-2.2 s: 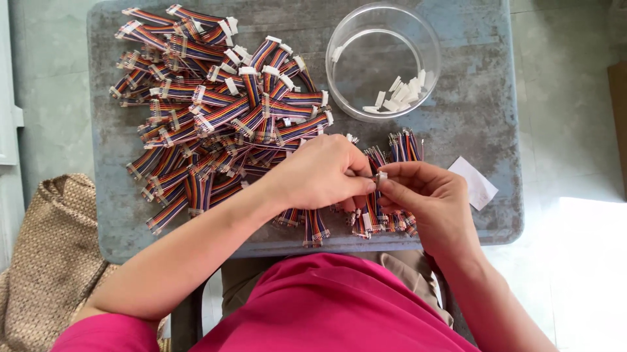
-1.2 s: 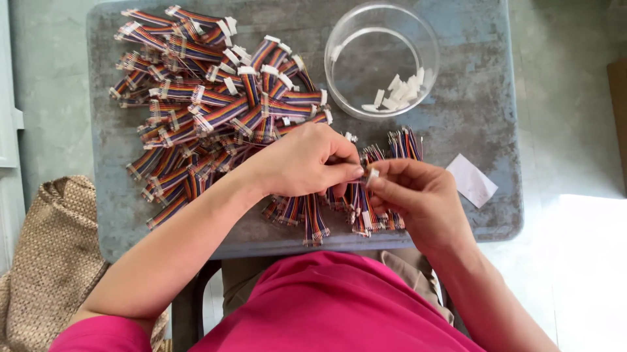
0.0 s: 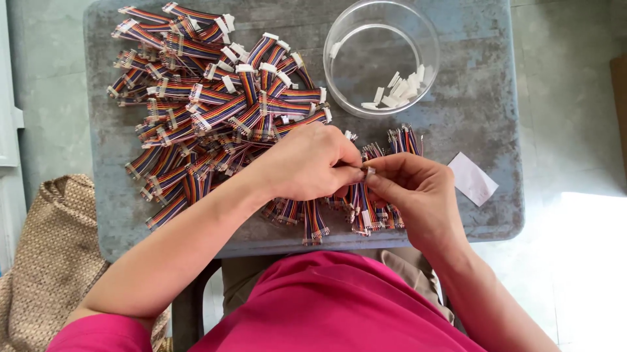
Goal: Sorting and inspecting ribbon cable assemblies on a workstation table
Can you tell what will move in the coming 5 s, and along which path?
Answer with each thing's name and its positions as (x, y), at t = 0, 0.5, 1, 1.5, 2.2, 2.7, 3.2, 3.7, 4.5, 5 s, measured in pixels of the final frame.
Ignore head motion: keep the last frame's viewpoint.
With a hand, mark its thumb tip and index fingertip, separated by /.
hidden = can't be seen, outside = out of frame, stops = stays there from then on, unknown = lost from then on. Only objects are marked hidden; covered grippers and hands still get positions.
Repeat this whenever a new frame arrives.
rainbow ribbon cable: (362, 173) (358, 169) (336, 180) (358, 164) (364, 156) (365, 156) (229, 75) (204, 101) stops
handful of white plastic connectors: (401, 90) (401, 90) (401, 90) (401, 90) (401, 90) (401, 90) (401, 90) (420, 95) (451, 103) hidden
left hand: (358, 171)/(359, 186) (362, 160)/(364, 163) (356, 167)/(360, 166) (367, 153)/(372, 147) (361, 160)/(347, 173) (364, 164)/(356, 170) (237, 88)/(226, 90) (267, 107)/(264, 102) (391, 212)/(381, 206) (383, 208)/(378, 199)
right hand: (365, 178)/(368, 168) (375, 171)/(378, 160) (374, 178)/(377, 166) (378, 168)/(380, 158) (382, 164)/(382, 153) (378, 164)/(377, 152) (376, 66)/(399, 36) (360, 91)/(388, 103) (452, 60)/(444, 87) (391, 191)/(397, 208)

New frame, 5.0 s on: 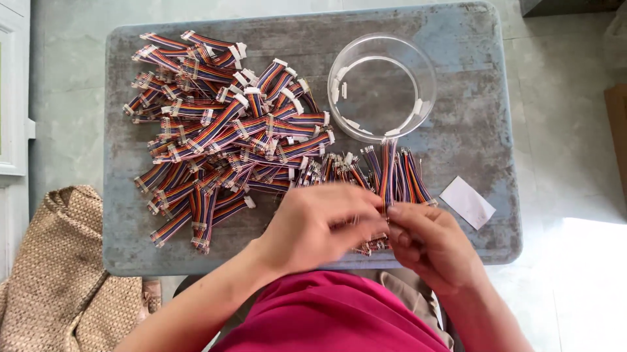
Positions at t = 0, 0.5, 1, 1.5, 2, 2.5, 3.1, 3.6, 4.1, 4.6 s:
rainbow ribbon cable: (388, 179) (368, 194) (383, 207) (360, 206) (368, 215) (319, 216) (318, 216) (351, 203) (348, 188) (252, 97)
handful of white plastic connectors: hidden hidden hidden (395, 215) (386, 223) (390, 218) (396, 213) (393, 203) (391, 197) hidden
left hand: (383, 228)/(379, 219) (370, 175)/(387, 171) (379, 198)/(382, 203) (368, 212)/(374, 216) (371, 226)/(371, 234) (358, 219)/(357, 224) (354, 217)/(356, 220) (355, 204)/(358, 210) (353, 196)/(349, 213) (275, 110)/(271, 115)
right hand: (391, 212)/(397, 229) (376, 230)/(366, 224) (392, 184)/(379, 180) (383, 198)/(364, 175) (371, 205)/(363, 196) (379, 212)/(370, 196) (373, 209)/(366, 193) (361, 206)/(365, 193) (361, 195)/(365, 187) (423, 179)/(421, 188)

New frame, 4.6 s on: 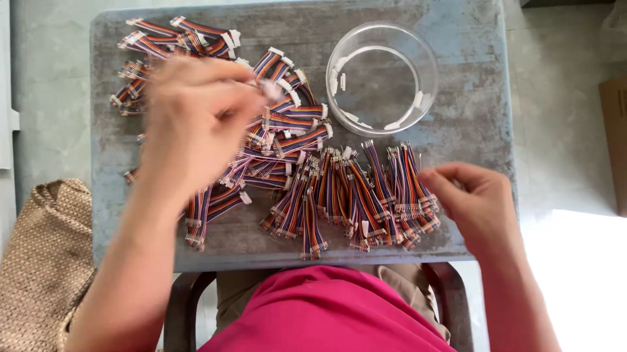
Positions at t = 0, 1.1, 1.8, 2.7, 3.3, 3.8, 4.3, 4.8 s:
rainbow ribbon cable: (245, 88) (224, 98) stops
rainbow ribbon cable: hidden (400, 177) (366, 220) (357, 207) (359, 208) (324, 221) (329, 215) (357, 208)
handful of white plastic connectors: hidden hidden hidden (403, 229) hidden hidden hidden (408, 215)
left hand: (269, 102)/(265, 107) (402, 201)/(416, 188) (395, 203)/(399, 214) (371, 216)/(378, 218) (377, 217)/(378, 222) (360, 226)/(362, 229) (362, 215)/(367, 218) (357, 211)/(365, 216)
right hand: (422, 173)/(420, 183) (396, 205)/(400, 231) (397, 179)/(386, 178) (382, 209)/(381, 196) (382, 217)/(376, 201) (382, 222)/(375, 202) (379, 219)/(377, 200) (363, 215)/(366, 202)

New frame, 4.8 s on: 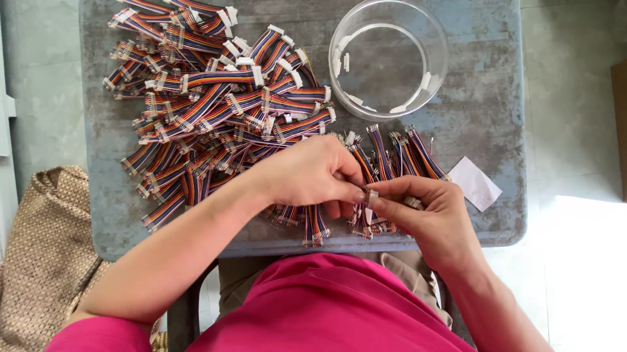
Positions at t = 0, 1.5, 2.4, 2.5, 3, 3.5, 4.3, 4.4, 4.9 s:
rainbow ribbon cable: (361, 196) (245, 95) (228, 113) stops
rainbow ribbon cable: hidden hidden (376, 169) (373, 178) (352, 215) (380, 184) (364, 196) (367, 201) (349, 207)
left hand: (360, 198)/(369, 204) (248, 100)/(250, 91) (386, 148)/(403, 143) (382, 162)/(398, 159) (390, 195)/(393, 207) (378, 173)/(381, 179) (371, 206)/(380, 209) (374, 213)/(382, 217) (364, 210)/(365, 217)
right hand: (366, 203)/(370, 190) (437, 182)/(449, 177) (376, 209)/(372, 214) (406, 195)/(394, 194) (388, 169)/(378, 169) (386, 152)/(373, 155) (376, 198)/(368, 183) (379, 204)/(366, 192) (385, 207)/(375, 193)

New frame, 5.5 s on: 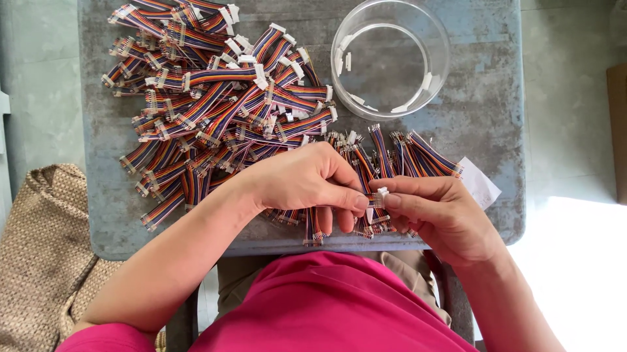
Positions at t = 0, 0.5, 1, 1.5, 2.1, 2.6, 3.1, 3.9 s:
rainbow ribbon cable: (351, 202) (351, 202) (349, 200) (338, 203) (358, 187) (361, 188) (274, 106) (240, 126)
left hand: (365, 207)/(363, 218) (361, 205)/(362, 217) (362, 202)/(369, 206) (364, 207)/(371, 209) (361, 190)/(362, 207) (362, 193)/(359, 210) (282, 110)/(278, 114) (415, 172)/(423, 179)
right hand: (390, 205)/(378, 187) (390, 204)/(378, 184) (388, 203)/(380, 185) (385, 209)/(378, 191) (368, 195)/(372, 181) (369, 193)/(371, 181) (467, 160)/(464, 158) (403, 201)/(395, 218)

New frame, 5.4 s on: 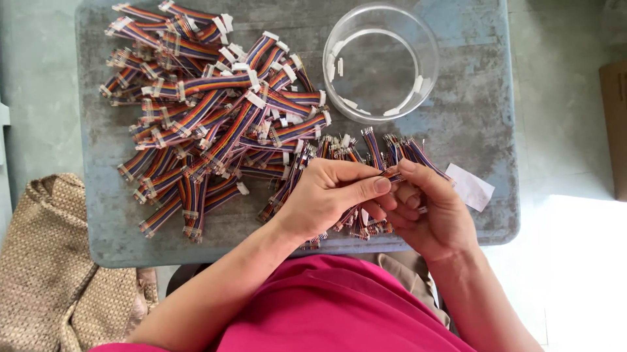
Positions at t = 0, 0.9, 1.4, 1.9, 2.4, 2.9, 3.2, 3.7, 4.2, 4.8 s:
rainbow ribbon cable: (377, 184) (380, 185) (360, 204) (361, 204) (324, 211) (324, 209) (324, 207) (324, 208) stops
handful of white plastic connectors: (419, 206) (415, 210) (413, 213) (409, 215) hidden hidden hidden hidden hidden hidden
left hand: (388, 185)/(395, 188) (382, 192)/(392, 200) (372, 214)/(378, 216) (369, 213)/(377, 215) (362, 208)/(364, 214) (362, 208)/(362, 215) (362, 209)/(363, 217) (361, 209)/(362, 217) (357, 209)/(359, 216) (357, 207)/(364, 213)
right hand: (406, 166)/(394, 182) (397, 166)/(383, 181) (386, 192)/(373, 177) (380, 193)/(370, 173) (385, 198)/(377, 186) (385, 198)/(375, 186) (386, 200)/(377, 186) (386, 201)/(377, 188) stops

